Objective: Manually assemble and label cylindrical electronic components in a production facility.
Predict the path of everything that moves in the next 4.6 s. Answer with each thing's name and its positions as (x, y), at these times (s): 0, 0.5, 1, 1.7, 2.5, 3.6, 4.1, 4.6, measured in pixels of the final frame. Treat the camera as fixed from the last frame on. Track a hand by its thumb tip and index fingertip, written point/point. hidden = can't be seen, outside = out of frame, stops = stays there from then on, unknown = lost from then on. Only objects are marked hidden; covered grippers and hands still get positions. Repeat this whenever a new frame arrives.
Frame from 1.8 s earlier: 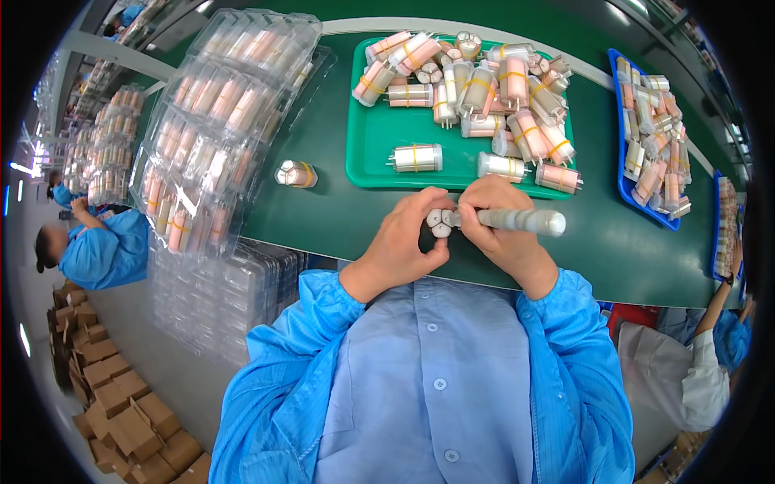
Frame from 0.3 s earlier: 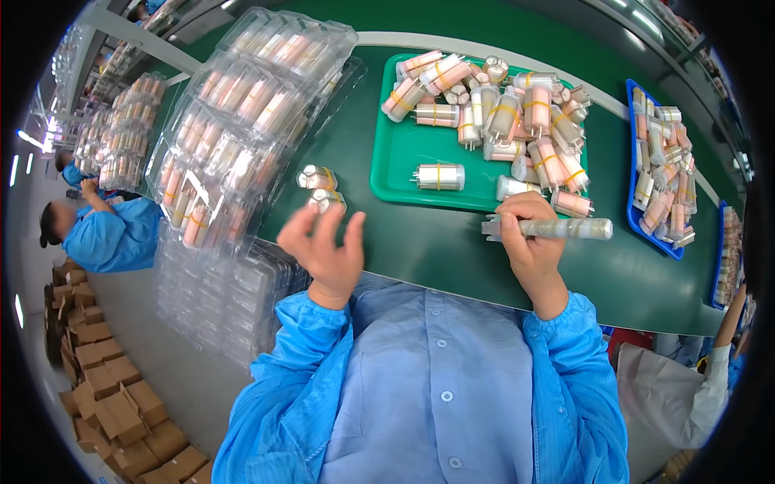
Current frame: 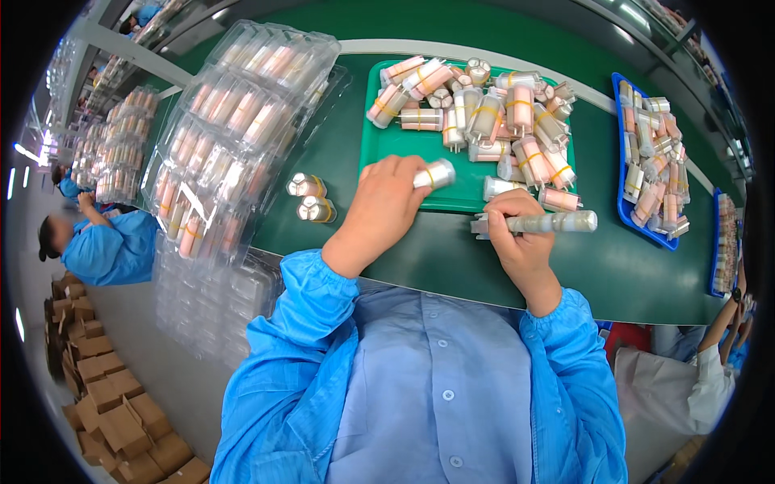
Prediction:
grey tape-wrapped hand tool: (535, 224) (525, 242) (497, 242) (524, 236) (544, 215) (547, 234) (518, 242) (529, 240)
rubber-banded bundle of pale cylinders: (432, 175) (442, 242) (441, 240) (442, 239) (423, 230) hidden (365, 226) (365, 226)
rubber-banded bundle of cylinders: (387, 105) (387, 105) (387, 105) (387, 105) (387, 105) (430, 190) (456, 241) (456, 244)
left hand: (425, 194)/(424, 168) (450, 251)/(448, 226) (448, 250)/(440, 211) (444, 253)/(439, 204) (421, 238)/(421, 199) (428, 203)/(432, 161) (454, 256)/(460, 223) (457, 261)/(457, 214)
right hand: (486, 211)/(492, 214) (471, 227)/(478, 227) (454, 232)/(463, 231) (465, 224)/(473, 225) (491, 204)/(496, 205) (495, 216)/(502, 217) (473, 229)/(482, 230) (479, 226)/(487, 227)

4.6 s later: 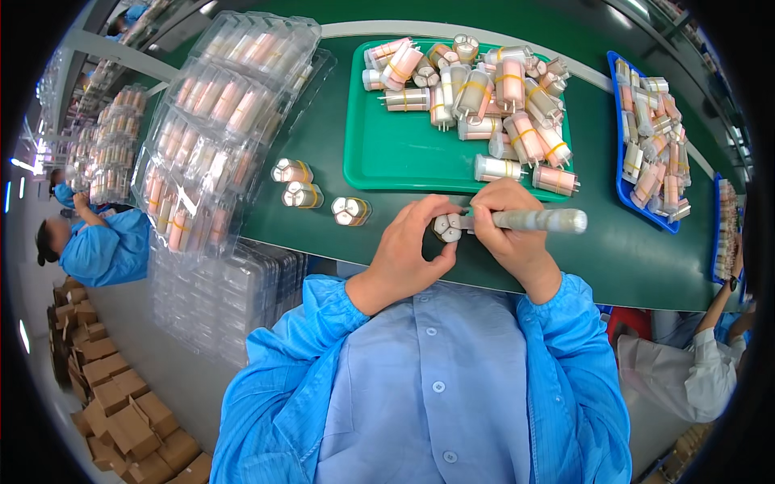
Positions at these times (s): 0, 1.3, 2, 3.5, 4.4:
grey tape-wrapped hand tool: (523, 220) (527, 224) (517, 222) (513, 222) (508, 224)
rubber-banded bundle of cylinders: (447, 226) (338, 256) (180, 166) hidden hidden
left hand: (450, 244)/(446, 195) (376, 241)/(346, 227) (196, 171)/(181, 151) (143, 176)/(135, 157) (192, 147)/(171, 113)

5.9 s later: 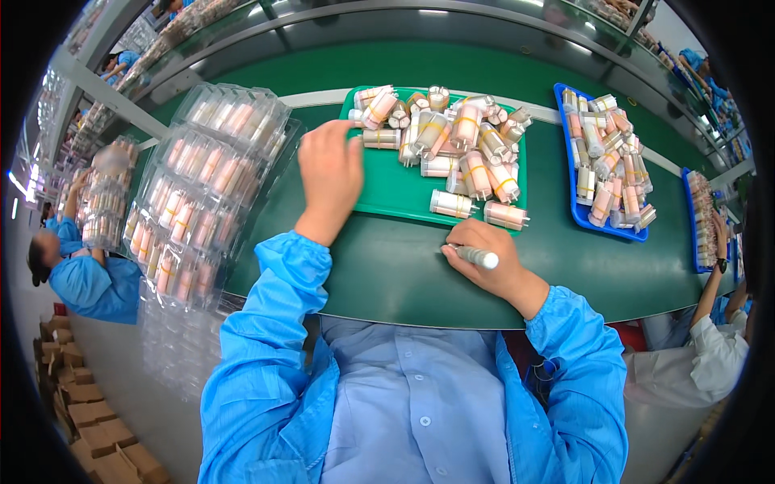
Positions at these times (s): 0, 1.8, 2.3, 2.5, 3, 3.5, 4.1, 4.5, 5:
grey tape-wrapped hand tool: (471, 254) (507, 227) (500, 231) (496, 230) (497, 227) (565, 200) (553, 208) (520, 236) (506, 225)
rubber-banded bundle of grey and pink cylinders: (430, 132) (433, 245) (431, 249) (432, 248) (433, 247) (282, 218) (294, 220) stops
rubber-banded bundle of pink cylinders: (476, 174) (476, 174) (476, 174) (476, 174) (476, 174) (476, 174) (472, 178) (437, 240) (436, 242)
left hand: (365, 147)/(353, 124) (440, 262)/(438, 224) (440, 267)/(442, 218) (441, 262)/(433, 215) (442, 265)/(444, 222) (294, 213)/(275, 196) (470, 194)/(479, 162) (434, 257)/(443, 222) (440, 260)/(442, 214)
right hand: (444, 250)/(453, 245) (459, 227)/(467, 229) (452, 232)/(459, 233) (451, 233)/(459, 233) (452, 229)/(458, 228) (525, 185)/(519, 190) (515, 193)/(515, 196) (466, 226)/(475, 228) (459, 223)/(464, 226)

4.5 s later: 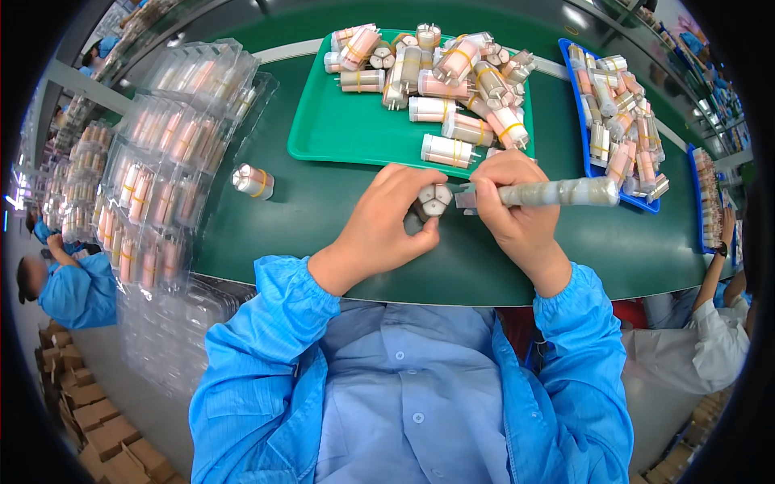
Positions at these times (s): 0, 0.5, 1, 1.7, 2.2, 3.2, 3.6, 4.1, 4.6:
grey tape-wrapped hand tool: (538, 195) (518, 182) (527, 175) (524, 179) (511, 181) (549, 173) (549, 179) (537, 199) (526, 207)
rubber-banded bundle of pink cylinders: (434, 200) (433, 202) (435, 203) (434, 200) (436, 201) (241, 198) stops
rubber-banded bundle of white cylinders: (447, 151) (447, 151) (447, 151) (447, 151) (447, 151) (447, 151) (438, 168) (438, 220) (435, 221)
left hand: (429, 221)/(441, 178) (437, 224)/(439, 168) (437, 224)/(440, 169) (435, 217)/(432, 163) (442, 228)/(445, 178) (436, 161)/(445, 122) (427, 195)/(440, 148) (439, 237)/(438, 201) (438, 239)/(433, 204)
right hand: (470, 182)/(481, 184) (461, 179)/(467, 183) (466, 175)/(474, 178) (465, 178)/(472, 179) (458, 177)/(466, 177) (496, 161)/(500, 166) (493, 166)/(499, 171) (472, 192)/(482, 196) (460, 200)/(470, 204)

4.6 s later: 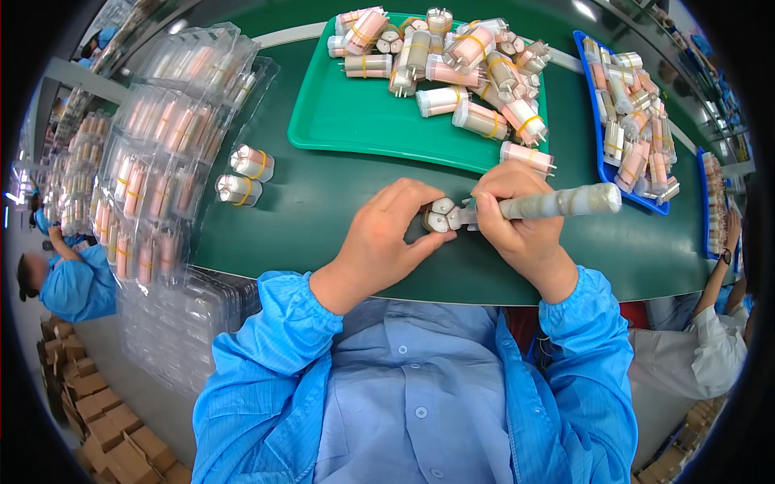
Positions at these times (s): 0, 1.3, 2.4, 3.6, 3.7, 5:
grey tape-wrapped hand tool: (540, 206) (526, 191) (550, 183) (529, 183) (531, 181) (555, 191)
rubber-banded bundle of white cylinders: (442, 215) (444, 209) (272, 209) (254, 204) stops
rubber-banded bundle of grey cylinders: (418, 52) (418, 52) (418, 52) (393, 64) (392, 71) (448, 208)
left hand: (445, 234)/(441, 198) (439, 216)/(445, 169) (283, 221)/(260, 199) (395, 84)/(379, 54) (394, 97)/(382, 64) (451, 226)/(454, 177)
right hand: (470, 196)/(481, 199) (465, 189)/(475, 192) (495, 171)/(497, 173) (473, 173)/(484, 178) (479, 172)/(490, 177) (484, 181)/(494, 187)

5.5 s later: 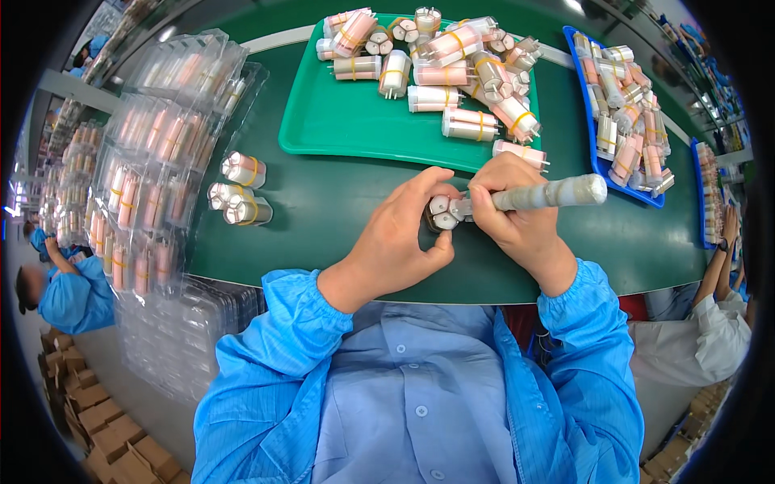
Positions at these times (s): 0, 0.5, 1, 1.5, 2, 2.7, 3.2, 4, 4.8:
grey tape-wrapped hand tool: (533, 196) (543, 183) (534, 184) (551, 171) (544, 168) (535, 175) (533, 183) (521, 181) (524, 194)
rubber-banded bundle of pink cylinders: (228, 196) (228, 196) (228, 196) (228, 196) (228, 196) (228, 196) (228, 196) (85, 165) hidden
rubber-banded bundle of grey cylinders: (443, 212) (442, 209) (442, 206) (307, 252) (245, 227) hidden hidden hidden hidden
left hand: (449, 234)/(450, 171) (442, 228)/(447, 168) (438, 224)/(442, 172) (315, 258)/(300, 225) (274, 209)/(238, 193) (109, 148)/(106, 145) (152, 173)/(138, 160) (90, 162)/(84, 150) (100, 163)/(106, 152)
right hand: (466, 190)/(477, 192) (473, 179)/(484, 184) (474, 174)/(481, 176) (501, 160)/(500, 167) (496, 163)/(499, 172) (491, 167)/(497, 175) (487, 174)/(492, 181) (480, 174)/(486, 181) (475, 183)/(483, 187)

